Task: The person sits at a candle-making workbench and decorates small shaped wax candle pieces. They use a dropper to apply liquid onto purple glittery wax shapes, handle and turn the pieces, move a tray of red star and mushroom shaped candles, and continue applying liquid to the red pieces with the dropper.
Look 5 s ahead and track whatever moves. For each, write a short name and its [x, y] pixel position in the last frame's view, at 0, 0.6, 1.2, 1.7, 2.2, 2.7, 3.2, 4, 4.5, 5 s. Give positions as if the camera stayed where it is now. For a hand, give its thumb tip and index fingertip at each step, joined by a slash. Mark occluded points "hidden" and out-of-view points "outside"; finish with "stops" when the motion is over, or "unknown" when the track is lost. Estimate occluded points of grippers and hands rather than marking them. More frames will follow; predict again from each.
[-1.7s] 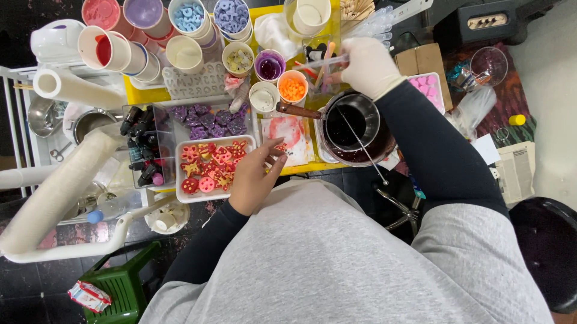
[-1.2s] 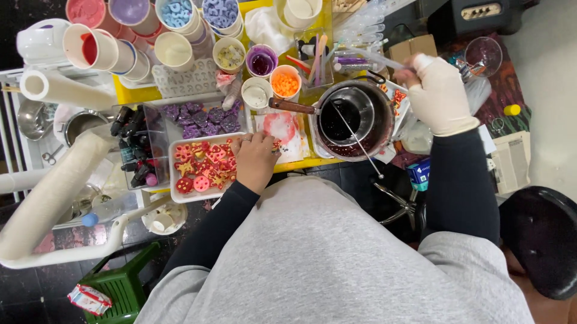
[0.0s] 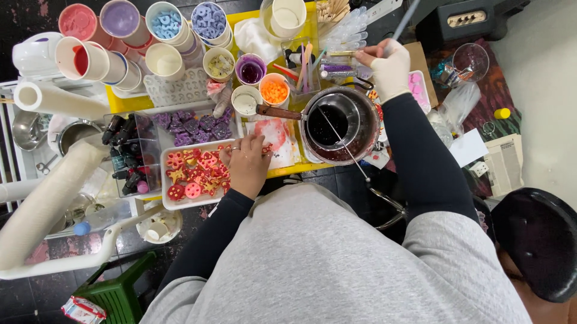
clear plastic dropper: [405, 21] [440, 92] [313, 135] [268, 153] [267, 172] [264, 177] [273, 178] [275, 171] [287, 166] [290, 155]
small vial of gold glitter: [342, 53] [327, 139] [244, 174] [248, 189] [255, 184] [259, 179] [262, 174] [262, 173] [277, 171] [272, 163]
small white vial cap: [325, 54] [311, 143] [240, 169] [250, 184] [259, 179] hidden hidden hidden hidden hidden
left hand: [269, 155]/[262, 138] [275, 163]/[273, 158] [249, 178]/[261, 172] [252, 190]/[261, 183] [251, 191]/[246, 170] [257, 189]/[262, 176] [253, 179]/[266, 173] [237, 160]/[234, 148] [241, 135]/[244, 133] [255, 155]/[259, 149]
right hand: [358, 55]/[376, 58] [354, 134]/[376, 141] [286, 170]/[283, 181] [260, 180]/[252, 171] [258, 190]/[252, 184] [261, 188]/[257, 186] [263, 181]/[258, 176] [263, 181]/[262, 175] [276, 179]/[274, 174] [270, 171]/[266, 162]

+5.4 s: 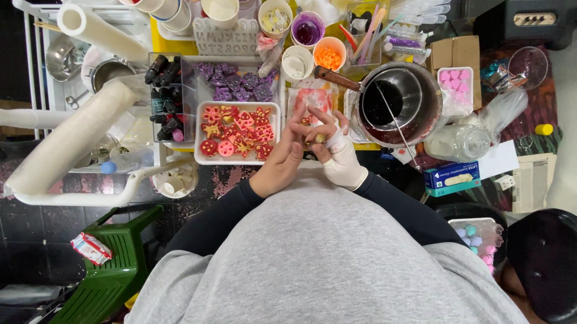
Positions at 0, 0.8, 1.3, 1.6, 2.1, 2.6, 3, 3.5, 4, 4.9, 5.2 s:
clear plastic dropper: [334, 137] [348, 140] [357, 141] [357, 140] [347, 134] [343, 129] [336, 127] [331, 128] [331, 127] [356, 116] [364, 117]
small vial of gold glitter: [320, 139] [304, 128] [284, 125] [286, 128] [284, 132] [288, 133] [289, 134] [290, 134] [290, 132] [289, 121] [286, 114]
left hand: [296, 141]/[305, 106] [304, 136]/[311, 114] [282, 129]/[288, 124] [281, 134]/[287, 127] [282, 137]/[286, 128] [285, 140]/[289, 131] [285, 140]/[291, 131] [286, 139]/[291, 130] [286, 138]/[290, 128] [290, 128]/[291, 120] [295, 123]/[294, 114]
right hand: [311, 147]/[311, 139] [332, 142]/[323, 123] [379, 148]/[373, 133] [395, 138]/[388, 128] [402, 126]/[396, 121] [393, 125]/[383, 116] [385, 128]/[375, 113] [377, 131]/[367, 114] [380, 131]/[369, 109] [398, 122]/[394, 108] [396, 128]/[399, 116]

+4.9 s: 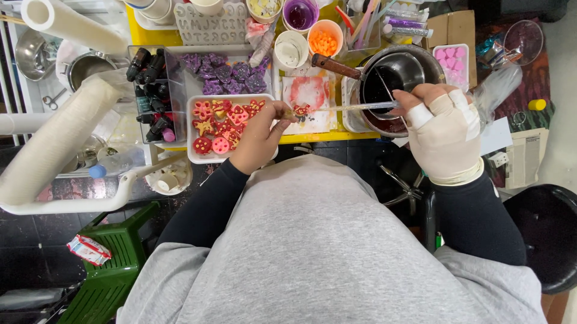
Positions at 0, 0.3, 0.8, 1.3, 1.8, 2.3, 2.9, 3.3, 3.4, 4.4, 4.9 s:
clear plastic dropper: [359, 107] [366, 108] [367, 110] [357, 113] [338, 114] [336, 117] [334, 117] [324, 120] stops
small vial of gold glitter: [288, 115] [284, 108] [274, 98] [273, 102] [272, 106] [269, 107] [268, 110] [261, 113] stops
small red and gold wax piece: [302, 111] [302, 111] [304, 112] [304, 106] [294, 109] [290, 111] [286, 113] [279, 116] stops
left hand: [289, 122]/[291, 113] [294, 116]/[293, 107] [299, 121]/[296, 102] [299, 117]/[293, 103] [293, 119]/[276, 111] [292, 121]/[273, 114] [286, 122]/[272, 116] [280, 125]/[265, 120] stops
right hand: [402, 111]/[399, 97] [399, 117]/[403, 105] [398, 123]/[403, 107] [390, 124]/[394, 108] [377, 122]/[374, 108] [370, 124]/[369, 111] [368, 124]/[369, 115] [365, 128]/[357, 116] stops

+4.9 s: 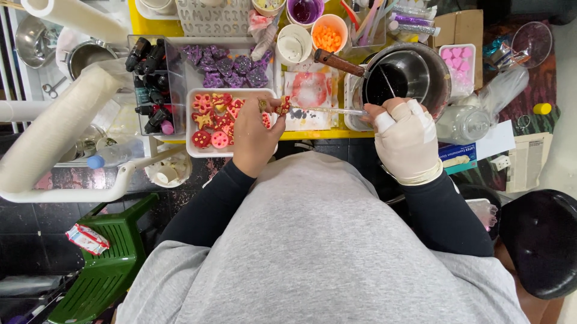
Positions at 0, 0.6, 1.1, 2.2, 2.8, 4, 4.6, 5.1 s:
clear plastic dropper: [332, 110] [329, 112] [329, 112] [330, 109] [332, 108] [344, 109] [339, 107] [338, 108]
left hand: [283, 116]/[268, 110] [282, 116]/[267, 111] [281, 115]/[266, 111] [282, 117]/[275, 103] [284, 117]/[276, 104] [292, 114]/[278, 103] stops
right hand: [371, 119]/[368, 109] [374, 124]/[367, 110] [375, 123]/[368, 111] [374, 119]/[366, 106] [370, 116]/[369, 105] [376, 118]/[382, 107] [376, 119]/[375, 108] [371, 121]/[373, 112]

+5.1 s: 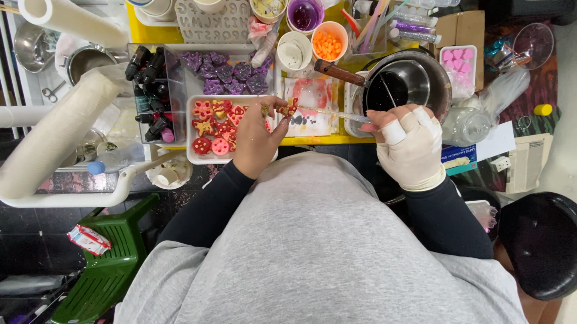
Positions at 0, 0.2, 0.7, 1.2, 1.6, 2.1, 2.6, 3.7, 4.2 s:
clear plastic dropper: [336, 113] [339, 115] [340, 122] [348, 108] [355, 115] [349, 117] [347, 124] [342, 127] [343, 127]
right hand: [370, 125]/[372, 117] [373, 125]/[374, 117] [372, 133]/[376, 125] [374, 124]/[384, 112] [378, 125]/[389, 116] [372, 128]/[383, 121] [367, 134]/[377, 124] [370, 134]/[376, 130] [368, 137]/[372, 129]

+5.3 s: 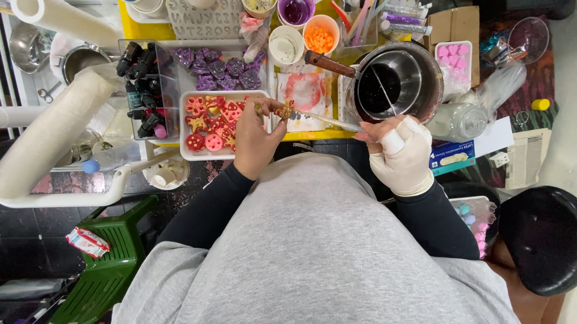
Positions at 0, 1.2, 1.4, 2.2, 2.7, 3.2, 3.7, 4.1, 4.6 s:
clear plastic dropper: [332, 121] [330, 129] [330, 130] [331, 131] [328, 130] [338, 124] [344, 121] [343, 122] [341, 126]

